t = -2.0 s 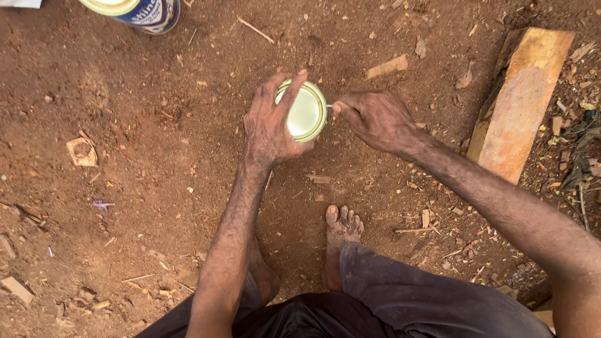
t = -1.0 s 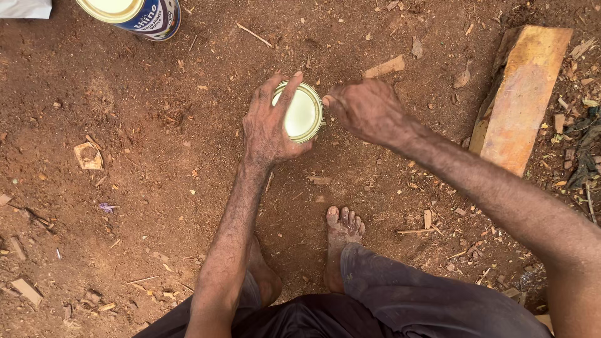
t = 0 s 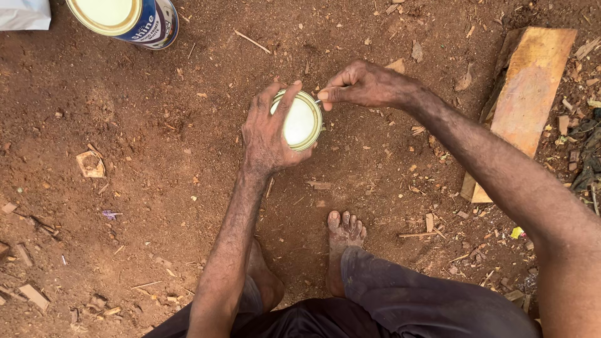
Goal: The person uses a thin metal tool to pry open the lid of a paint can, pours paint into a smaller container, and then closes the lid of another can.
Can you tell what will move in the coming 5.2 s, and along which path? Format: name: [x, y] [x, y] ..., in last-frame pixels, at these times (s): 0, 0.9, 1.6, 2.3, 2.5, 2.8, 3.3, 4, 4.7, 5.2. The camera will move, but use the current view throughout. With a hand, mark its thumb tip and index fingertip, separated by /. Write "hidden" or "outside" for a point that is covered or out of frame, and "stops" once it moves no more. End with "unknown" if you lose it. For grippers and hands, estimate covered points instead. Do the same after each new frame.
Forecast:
paint can with dark paint: [296, 120] [285, 124] [279, 125] [287, 117] stops
round metal can lid: [295, 119] [280, 126] [278, 125] [286, 116] stops
thin metal nail: [319, 100] [291, 97] [303, 107] [314, 118] [315, 120] [316, 122] [312, 132] [312, 133] [307, 141] [308, 141]
left hand: [313, 147]/[295, 85] [300, 146]/[273, 95] [299, 146]/[273, 90] [304, 144]/[283, 82] [303, 144]/[284, 81] [303, 143]/[283, 82] [304, 141]/[281, 82] [305, 137]/[281, 80] [313, 139]/[275, 79] [310, 143]/[274, 84]
right hand: [325, 99]/[330, 111] [290, 96]/[303, 104] [302, 108]/[318, 111] [319, 120]/[330, 122] [321, 122]/[334, 127] [325, 123]/[325, 129] [319, 134]/[329, 141] [318, 140]/[314, 139] [322, 152]/[311, 141] [314, 141]/[320, 144]

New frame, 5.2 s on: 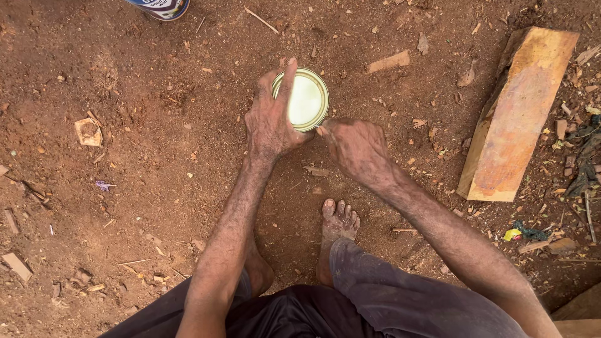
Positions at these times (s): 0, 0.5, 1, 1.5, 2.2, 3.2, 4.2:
thin metal nail: [318, 127] [320, 121] [310, 131] [317, 124] [321, 120] [315, 128] [325, 104]
left hand: [320, 130]/[287, 66] [320, 117]/[277, 62] [318, 126]/[279, 67] [322, 120]/[278, 71] [322, 115]/[270, 73] [321, 120]/[265, 77] [317, 115]/[264, 72]
right hand: [325, 127]/[331, 131] [331, 130]/[323, 120] [324, 134]/[322, 132] [326, 128]/[330, 130] [327, 129]/[320, 123] [319, 134]/[316, 131] [329, 105]/[329, 119]

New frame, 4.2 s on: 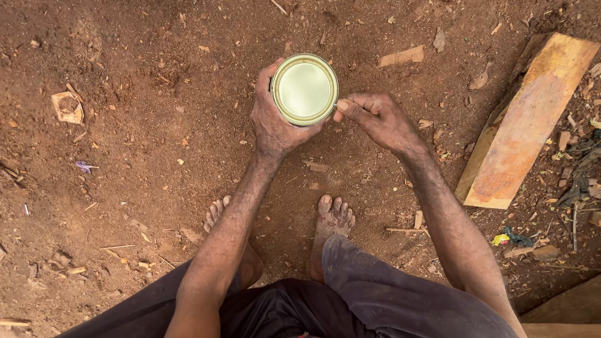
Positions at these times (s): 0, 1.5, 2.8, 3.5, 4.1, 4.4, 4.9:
paint can with dark paint: [304, 92] [308, 95] [322, 94] [339, 91] [343, 95] [314, 95] [314, 95]
round metal can lid: [305, 89] [310, 91] [325, 93] [342, 88] [359, 84] [320, 73] [262, 55]
thin metal nail: [337, 105] [327, 117] [322, 123] [367, 96] [376, 91] [376, 98] [401, 123]
left hand: [327, 116]/[275, 65] [330, 114]/[275, 60] [315, 125]/[301, 41] [343, 101]/[307, 43] [325, 72]/[316, 32] [296, 30]/[299, 23] outside/[257, 7]
right hand: [341, 107]/[339, 121] [332, 119]/[330, 130] [319, 122]/[311, 130] [307, 114]/[349, 83] [301, 116]/[350, 66] [310, 127]/[354, 74] [346, 118]/[373, 105]

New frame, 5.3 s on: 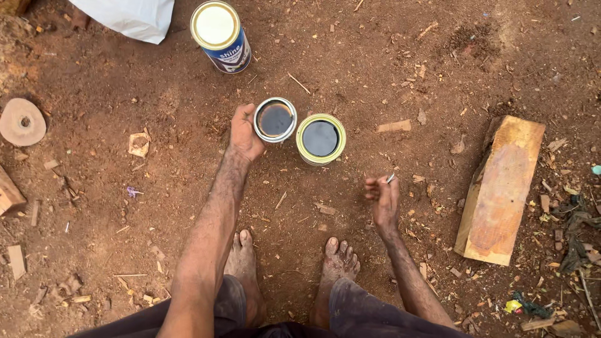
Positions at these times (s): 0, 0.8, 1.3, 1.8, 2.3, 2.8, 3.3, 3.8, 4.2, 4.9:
round metal can lid: [275, 119] [214, 158] [205, 121] stops
thin metal nail: [391, 177] [480, 213] [520, 231] [461, 187] stops
thin wooden stick: [588, 296] [588, 296] [579, 270] [573, 252] [490, 245] [409, 238] [292, 228] [311, 242] [307, 240] [310, 231]
left hand: [251, 105]/[265, 110] [184, 148]/[198, 137] [241, 176]/[249, 168] [266, 209]/[270, 201] [271, 213]/[276, 205] [265, 226]/[271, 216] [230, 204]/[237, 194] [266, 220]/[262, 221] [265, 222]/[258, 224] [271, 213]/[264, 213]
right hand: [383, 179]/[376, 180] [424, 204]/[432, 197] [455, 207]/[461, 204] [546, 258]/[561, 249] [521, 268]/[528, 259] [284, 249]/[280, 252] [356, 240]/[357, 226] [311, 234]/[308, 235] [326, 234]/[325, 238] [319, 232]/[318, 234]

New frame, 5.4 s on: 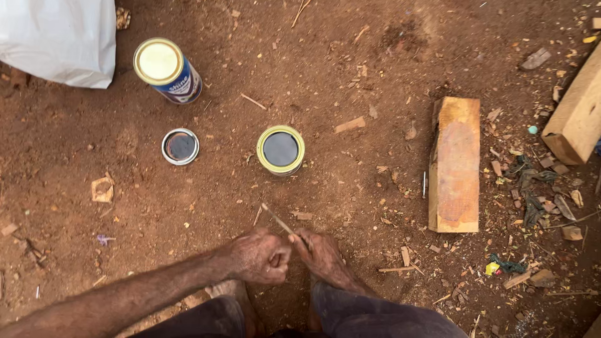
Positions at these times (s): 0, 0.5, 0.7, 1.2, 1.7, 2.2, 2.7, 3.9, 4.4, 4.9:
paint can with dark paint: [281, 151] [281, 151] [281, 151] [292, 153] [288, 153] [302, 149] [302, 162] [301, 163] [300, 162] [294, 164]
thin wooden stick: [280, 222] [263, 215] [251, 203] [221, 215] [241, 213] [236, 205] [235, 196] [230, 187] stops
left hand: [276, 258]/[276, 256] [269, 216]/[273, 220] [253, 192]/[262, 208] [228, 202]/[228, 216] [243, 219]/[235, 222] [239, 213]/[231, 216] [239, 206]/[230, 207] [233, 201]/[224, 198] stops
right hand: [294, 238]/[296, 244] [286, 237]/[278, 235] [289, 229]/[288, 224] [284, 188]/[320, 134] [287, 174]/[293, 158] [299, 178]/[328, 143] [297, 181]/[324, 149] [291, 178]/[322, 144] [294, 176]/[318, 144] [297, 172]/[314, 142]

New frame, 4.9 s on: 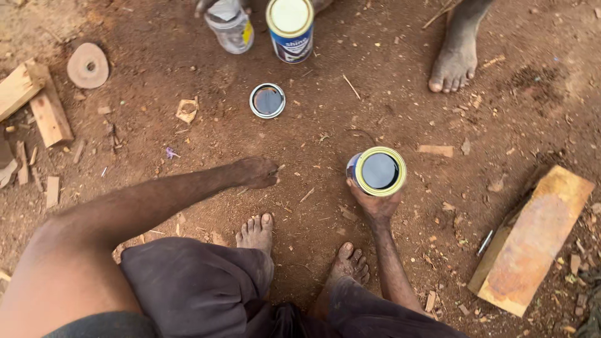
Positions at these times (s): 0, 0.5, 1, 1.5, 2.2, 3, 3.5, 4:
paint can with dark paint: [377, 172] [374, 171] [374, 172] [376, 174] [376, 174] [376, 174] [376, 174] [382, 190]
round metal can lid: [267, 100] [267, 100] [267, 100] [267, 100] [267, 100] [267, 100] [267, 100] [381, 190]
thin wooden stick: [280, 169] [278, 167] [275, 168] [276, 165] [292, 190] [323, 226] [363, 238] [406, 240]
left hand: [278, 181]/[268, 178] [276, 179]/[267, 175] [275, 178]/[265, 175] [276, 176]/[268, 172] [302, 206]/[300, 210] [307, 225]/[307, 213] [362, 204]/[360, 166] [370, 218]/[385, 159]
right hand: [357, 182]/[381, 163] [347, 183]/[391, 164] [346, 188]/[391, 169] [348, 209]/[401, 189] [360, 229]/[376, 223] [337, 239]/[339, 241] [381, 254]/[379, 261] [426, 261]/[419, 267]

